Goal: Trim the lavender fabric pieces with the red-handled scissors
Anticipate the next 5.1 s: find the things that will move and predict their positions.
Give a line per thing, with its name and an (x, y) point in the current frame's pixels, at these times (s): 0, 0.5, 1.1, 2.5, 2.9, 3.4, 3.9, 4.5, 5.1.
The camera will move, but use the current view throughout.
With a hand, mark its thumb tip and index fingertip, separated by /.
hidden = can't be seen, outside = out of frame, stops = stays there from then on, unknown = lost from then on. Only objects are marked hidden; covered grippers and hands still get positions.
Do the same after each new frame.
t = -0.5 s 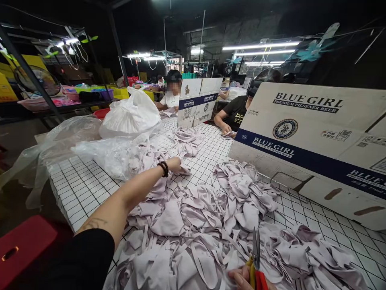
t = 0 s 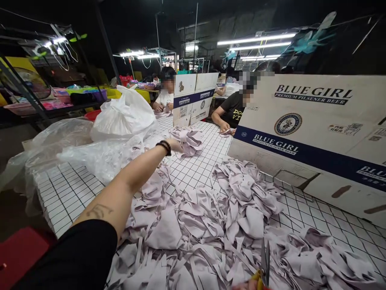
red and yellow handled scissors: hidden hidden outside (204, 275) (183, 215) outside outside outside outside
lavender fabric piece: hidden (163, 228) outside (202, 280) (202, 284) (225, 287) (220, 284) outside outside

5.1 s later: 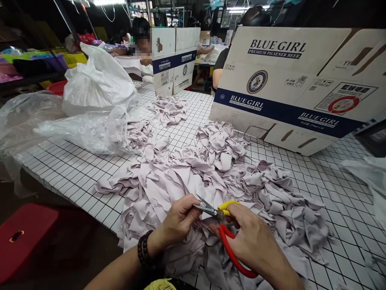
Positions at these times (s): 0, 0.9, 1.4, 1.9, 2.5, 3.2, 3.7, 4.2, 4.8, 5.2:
red and yellow handled scissors: (225, 226) (223, 224) (210, 172) (206, 180) (200, 193) (254, 166) (256, 199) (256, 215) (246, 221) (245, 223)
lavender fabric piece: (202, 201) (202, 203) (206, 199) (208, 205) (185, 197) (234, 193) (229, 211) (228, 217) (225, 226) (224, 228)
left hand: (202, 208)/(205, 214) (201, 208)/(204, 215) (195, 212)/(198, 220) (184, 220)/(185, 228) (178, 168)/(184, 165) (231, 194)/(228, 200) (229, 200)/(227, 205) (225, 195)/(225, 200) (223, 201)/(223, 211) (223, 203)/(221, 212)
right hand: (216, 223)/(229, 226) (216, 221)/(236, 233) (207, 180)/(212, 172) unknown

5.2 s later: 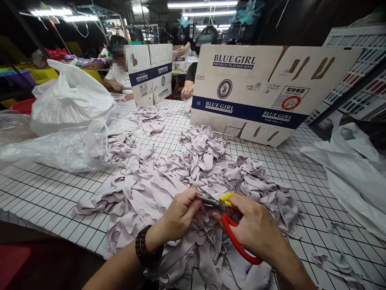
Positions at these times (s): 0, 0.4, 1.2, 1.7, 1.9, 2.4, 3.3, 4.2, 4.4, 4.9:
red and yellow handled scissors: (226, 214) (226, 214) (276, 200) (241, 199) (242, 198) (227, 195) (226, 205) (195, 205) (206, 200) (222, 215)
lavender fabric piece: (206, 222) (206, 222) (226, 244) (160, 125) (152, 110) hidden hidden hidden hidden hidden
lavender fabric piece: hidden hidden hidden hidden hidden (171, 178) (204, 220) (190, 200) (187, 195) (186, 193)
left hand: (203, 198)/(203, 208) (203, 198)/(204, 208) (225, 288)/(206, 283) unknown
right hand: (219, 214)/(234, 219) (217, 214)/(240, 223) (249, 210)/(255, 212) (224, 200)/(233, 218) (226, 201)/(231, 214) (210, 196)/(217, 202) (217, 202)/(224, 210) (192, 210)/(198, 209) (195, 198)/(201, 198) (205, 210)/(207, 214)

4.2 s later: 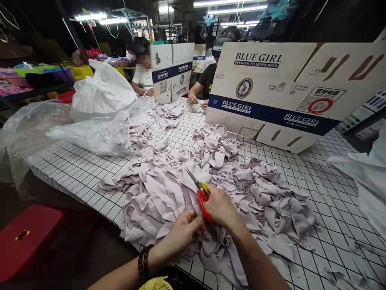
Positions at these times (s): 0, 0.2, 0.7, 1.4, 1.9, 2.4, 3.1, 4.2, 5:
red and yellow handled scissors: (203, 195) (213, 192) (228, 207) (230, 226) (226, 224) (226, 225) (229, 227) (271, 158) (229, 196)
lavender fabric piece: (198, 189) (196, 184) (195, 183) (195, 181) (194, 181) (194, 182) (194, 182) (214, 199) (209, 198)
left hand: (208, 214)/(205, 224) (202, 212)/(206, 219) (201, 206)/(208, 213) (205, 202)/(210, 212) (205, 203)/(203, 217) (204, 203)/(202, 218) (204, 202)/(206, 216) (207, 222)/(197, 227) (210, 194)/(211, 203)
right hand: (199, 199)/(204, 199) (203, 188)/(208, 190) (212, 200)/(213, 205) (221, 232)/(232, 229) (219, 225)/(228, 226) (218, 225)/(231, 232) (215, 221)/(234, 234) (242, 162)/(252, 159) (207, 194)/(216, 194)

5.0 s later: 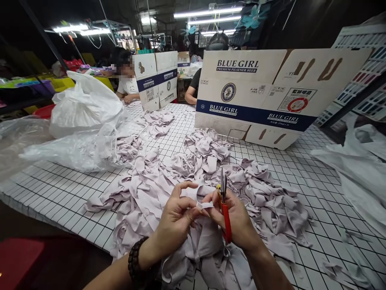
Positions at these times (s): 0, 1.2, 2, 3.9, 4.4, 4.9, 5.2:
red and yellow handled scissors: (224, 205) (228, 230) (228, 235) hidden (218, 199) (234, 202) (227, 200)
lavender fabric piece: (204, 211) (205, 215) (205, 216) (148, 155) hidden hidden hidden
lavender fabric piece: hidden hidden hidden hidden (173, 170) (200, 241) (167, 207)
left hand: (204, 208)/(206, 216) (204, 211)/(205, 224) (210, 214)/(211, 228) (153, 151)/(150, 150) (170, 161)/(170, 160) (193, 249)/(178, 258) (188, 158)/(180, 157)
right hand: (201, 207)/(211, 205) (220, 232)/(231, 233) (221, 235)/(238, 245) unknown

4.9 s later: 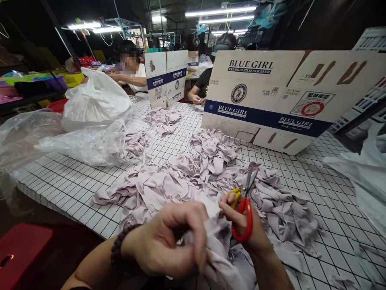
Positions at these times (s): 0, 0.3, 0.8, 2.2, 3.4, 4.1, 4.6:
red and yellow handled scissors: (243, 205) (237, 202) (215, 199) (216, 204) (204, 201) (215, 216) (212, 218)
lavender fabric piece: (214, 242) (176, 205) (183, 190) (179, 181) (175, 186) (175, 183) (175, 182)
left hand: (208, 249)/(191, 256) (199, 157)/(191, 156) (192, 138)/(194, 139) (164, 192)/(163, 195) (186, 204)/(191, 213) (189, 200)/(194, 212) (191, 204)/(193, 217)
right hand: (221, 202)/(230, 203) (220, 200)/(224, 205) (194, 193)/(206, 194) (197, 208)/(206, 205) (187, 201)/(193, 199) (206, 223)/(221, 221) (206, 221)/(214, 219)

